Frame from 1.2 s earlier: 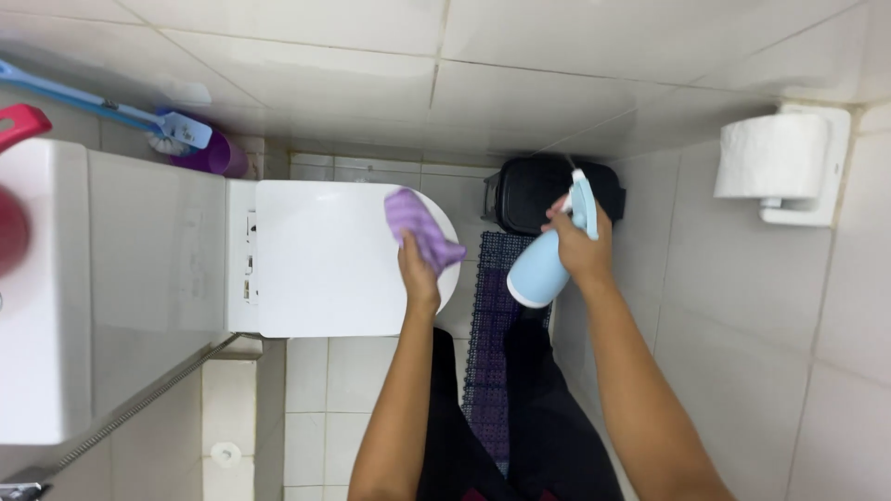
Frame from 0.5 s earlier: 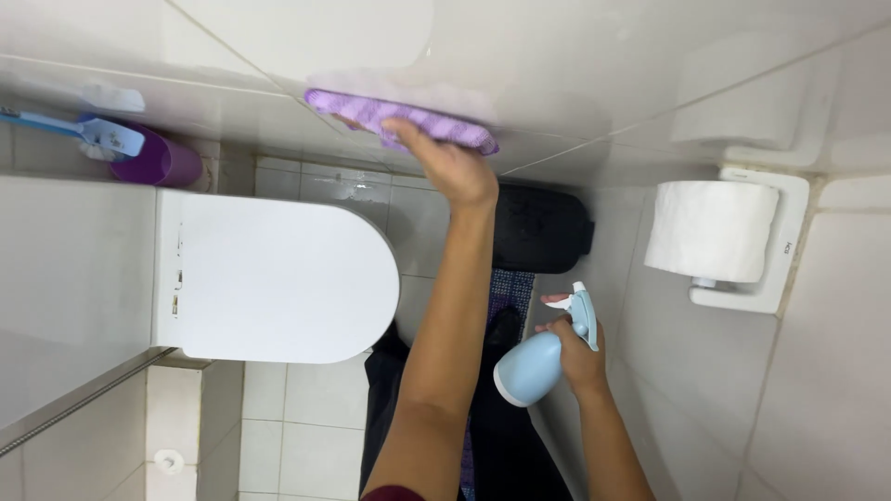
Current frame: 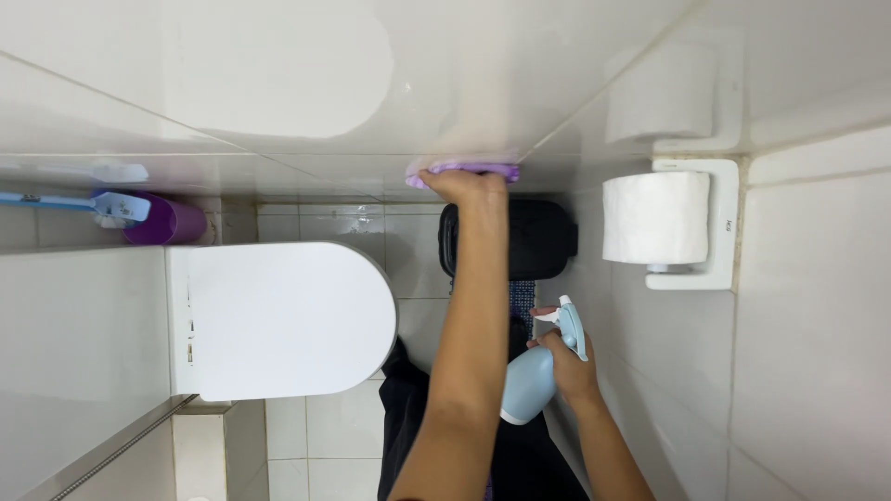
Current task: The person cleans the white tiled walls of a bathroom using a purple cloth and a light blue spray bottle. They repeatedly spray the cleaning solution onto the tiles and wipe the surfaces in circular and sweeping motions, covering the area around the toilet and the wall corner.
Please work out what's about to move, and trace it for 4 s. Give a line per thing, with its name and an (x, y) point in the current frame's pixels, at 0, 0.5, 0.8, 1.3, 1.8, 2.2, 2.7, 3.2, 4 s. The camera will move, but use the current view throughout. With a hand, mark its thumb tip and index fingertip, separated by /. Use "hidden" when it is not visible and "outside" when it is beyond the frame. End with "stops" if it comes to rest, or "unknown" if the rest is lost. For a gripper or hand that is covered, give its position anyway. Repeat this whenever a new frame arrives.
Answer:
purple striped cloth: (465, 170) (485, 147) (531, 154) (484, 188) (432, 365) outside outside outside outside
light blue spray bottle: (535, 377) (540, 380) (545, 386) (539, 392) (487, 481) outside outside outside outside
left hand: (413, 164)/(432, 132) (430, 152)/(465, 104) (473, 152)/(508, 111) (446, 183)/(473, 165) (412, 365)/(430, 342) outside outside outside outside
right hand: (544, 337)/(535, 313) (550, 340)/(544, 316) (562, 345)/(557, 318) (560, 351)/(557, 326) (499, 413)/(499, 378) outside outside outside outside

